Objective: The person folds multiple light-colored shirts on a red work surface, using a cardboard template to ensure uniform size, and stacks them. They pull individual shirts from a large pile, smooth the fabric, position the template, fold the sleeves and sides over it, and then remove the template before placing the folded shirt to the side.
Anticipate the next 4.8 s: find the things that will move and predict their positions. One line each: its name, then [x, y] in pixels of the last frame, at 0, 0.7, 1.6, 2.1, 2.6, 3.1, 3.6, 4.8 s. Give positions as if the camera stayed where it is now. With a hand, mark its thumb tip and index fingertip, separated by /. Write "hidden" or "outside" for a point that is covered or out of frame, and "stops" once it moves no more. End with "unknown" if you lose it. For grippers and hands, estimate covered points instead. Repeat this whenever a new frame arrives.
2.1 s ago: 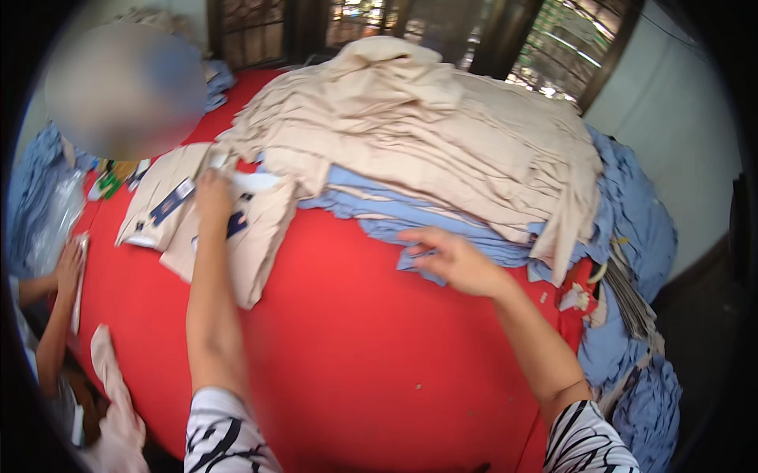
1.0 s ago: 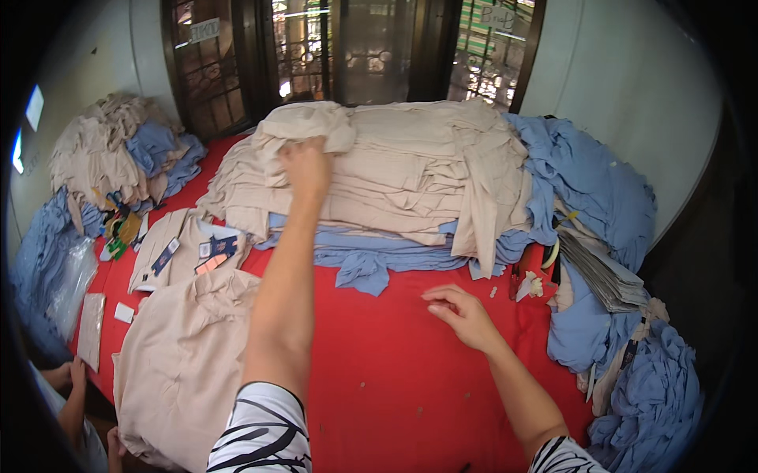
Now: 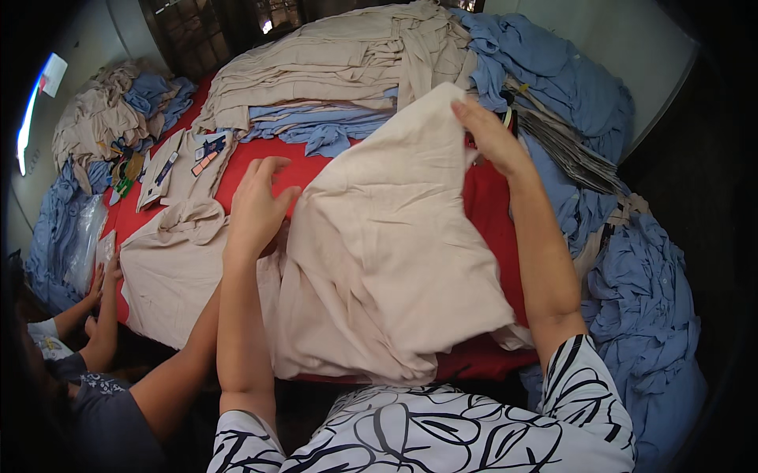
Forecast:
beige long-sleeved shirt: [385, 254] [418, 263] [412, 258] [422, 287] [425, 298] [404, 275] [412, 275] [412, 277]
left hand: [306, 201]/[296, 178] [314, 319]/[310, 308] [317, 258]/[308, 256] [316, 265]/[318, 249] [285, 230]/[281, 230] [333, 229]/[323, 207] [314, 332]/[290, 328] [342, 218]/[335, 205]
right hand: [451, 102]/[447, 105] [578, 228]/[570, 222] [475, 316]/[483, 312] [542, 236]/[544, 224] [583, 249]/[584, 242] [470, 241]/[480, 222] [529, 321]/[549, 311] [479, 197]/[484, 181]

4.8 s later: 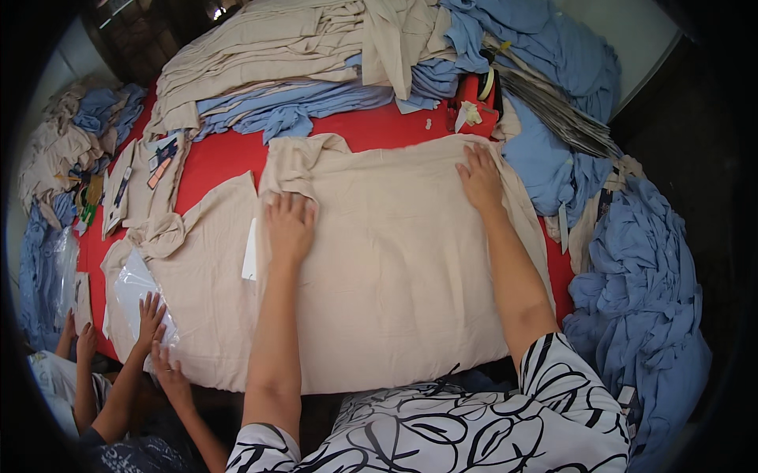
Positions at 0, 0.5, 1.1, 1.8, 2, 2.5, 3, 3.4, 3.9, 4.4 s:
cardboard template sheet: hidden hidden hidden hidden hidden [550, 92] [324, 232] [328, 270] [315, 266] [314, 265]
left hand: [311, 208]/[301, 194] [278, 182]/[262, 170] [252, 201]/[256, 199] [379, 364]/[387, 329] outside/[612, 459] outside [255, 218]/[248, 217] [248, 216]/[247, 216] [256, 333]/[247, 322] [252, 333]/[240, 320]
right hand: [462, 165]/[467, 147] [477, 193]/[485, 174] [548, 262]/[557, 248] [572, 129]/[577, 117] [565, 93]/[567, 90] [580, 95]/[575, 90] [391, 192]/[384, 187] [368, 206]/[359, 204] [354, 208]/[344, 202] [353, 201]/[344, 197]

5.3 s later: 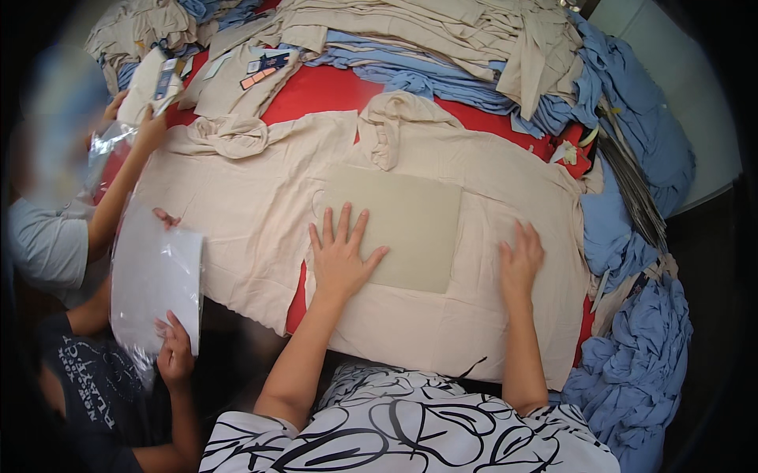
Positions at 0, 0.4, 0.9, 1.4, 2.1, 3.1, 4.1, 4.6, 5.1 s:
beige long-sleeved shirt: [456, 254] [456, 254] [456, 254] [458, 251] [461, 273] [452, 276] stops
cardboard template sheet: [391, 229] [396, 230] [391, 227] [389, 226] [329, 201] [323, 221] stops
cardboard template sheet: hidden hidden hidden hidden hidden hidden [613, 166] [678, 198] outside
left hand: [384, 249]/[365, 213] [385, 250]/[367, 211] [387, 251]/[368, 212] [391, 250]/[370, 212] [359, 239]/[351, 203] [366, 253]/[372, 230] [371, 254]/[371, 234] [376, 254]/[376, 234] [364, 249]/[364, 214]

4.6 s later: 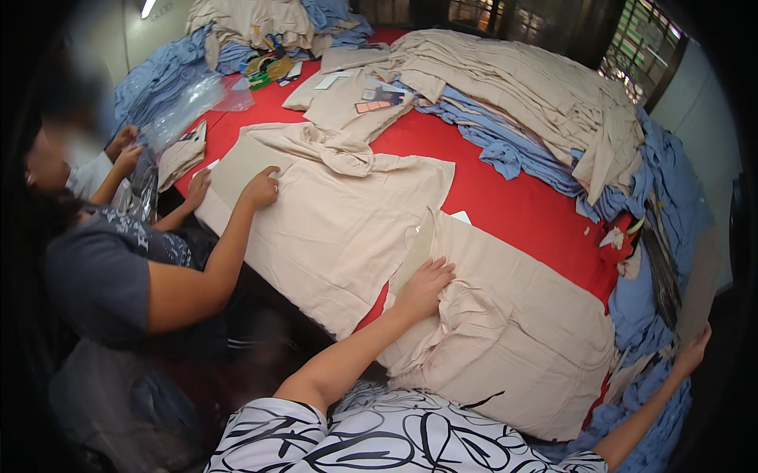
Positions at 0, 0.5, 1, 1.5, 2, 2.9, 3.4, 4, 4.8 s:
cardboard template sheet: [699, 284] outside outside hidden hidden hidden hidden hidden hidden
bundle of cardboard sheets: hidden hidden hidden hidden hidden [659, 259] [626, 209] [449, 178] [427, 150]
left hand: [447, 293]/[452, 276] [438, 286]/[446, 256] [435, 296]/[451, 263] [424, 299]/[452, 272] [411, 303]/[446, 274] [419, 301]/[450, 273] [427, 304]/[452, 278] [419, 205]/[415, 185] [396, 179]/[392, 179]
right hand: [700, 331]/[705, 324] outside outside [616, 374]/[627, 366] [666, 288]/[672, 266] [678, 279]/[678, 266] [690, 192]/[683, 168] [416, 189]/[413, 174] [522, 132]/[518, 127]

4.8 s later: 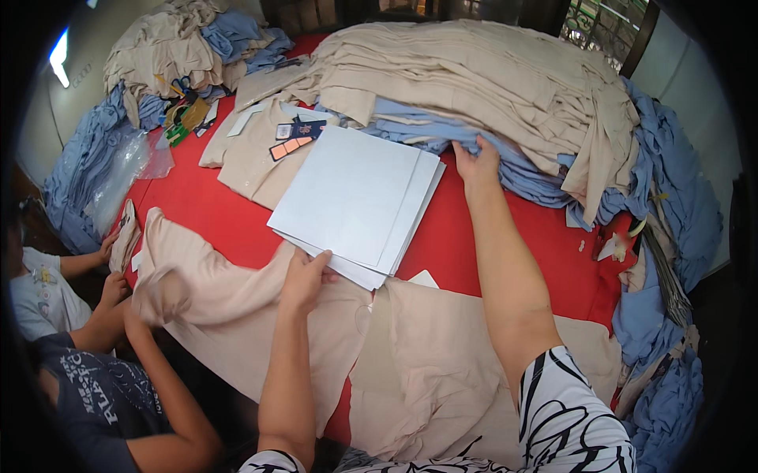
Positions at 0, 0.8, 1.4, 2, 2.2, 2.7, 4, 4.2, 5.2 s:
beige long-sleeved shirt: [474, 372] [474, 372] [474, 372] [483, 370] [482, 371] [486, 370] [481, 374] [484, 371] [489, 339]
bundle of cardboard sheets: [358, 199] [374, 189] stops
left hand: [327, 246]/[325, 241] [368, 280]/[360, 272] [383, 386]/[406, 359] [381, 385]/[413, 356] [380, 384]/[414, 356] [389, 381]/[418, 355] [394, 380]/[399, 355] [400, 361]/[393, 344] [368, 338]/[371, 325]
right hand: [480, 134]/[473, 127] [554, 334]/[550, 323] [432, 393]/[430, 369] [624, 355]/[625, 343] [613, 342]/[612, 330] [597, 369]/[606, 357] [414, 460]/[405, 453] [415, 432]/[411, 430] [581, 360]/[594, 345]

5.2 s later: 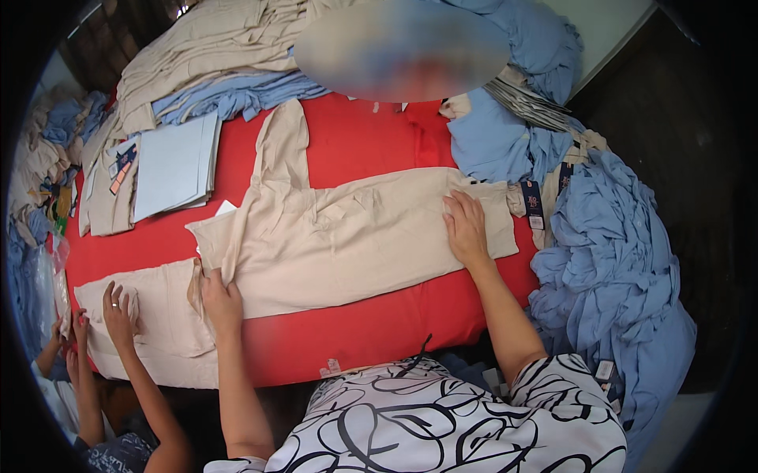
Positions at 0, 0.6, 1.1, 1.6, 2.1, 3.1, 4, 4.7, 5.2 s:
beige long-sleeved shirt: [349, 236] [324, 232] [328, 240] [359, 237] [334, 238] [265, 255] [352, 231] [297, 211] [332, 249]
left hand: [225, 283]/[220, 270] [238, 257]/[228, 244] [233, 252]/[226, 245] [230, 262]/[230, 237] [412, 228]/[399, 204] [217, 254]/[202, 247] [274, 232]/[252, 234] [234, 222]/[236, 202] [259, 201]/[258, 193]
right hand: [456, 213]/[461, 193] [299, 110]/[316, 92] [386, 232]/[379, 233] [500, 228]/[514, 219] [423, 244]/[425, 223] [405, 235]/[397, 223] [331, 246]/[333, 209] [397, 181]/[362, 175] [341, 169]/[332, 163]

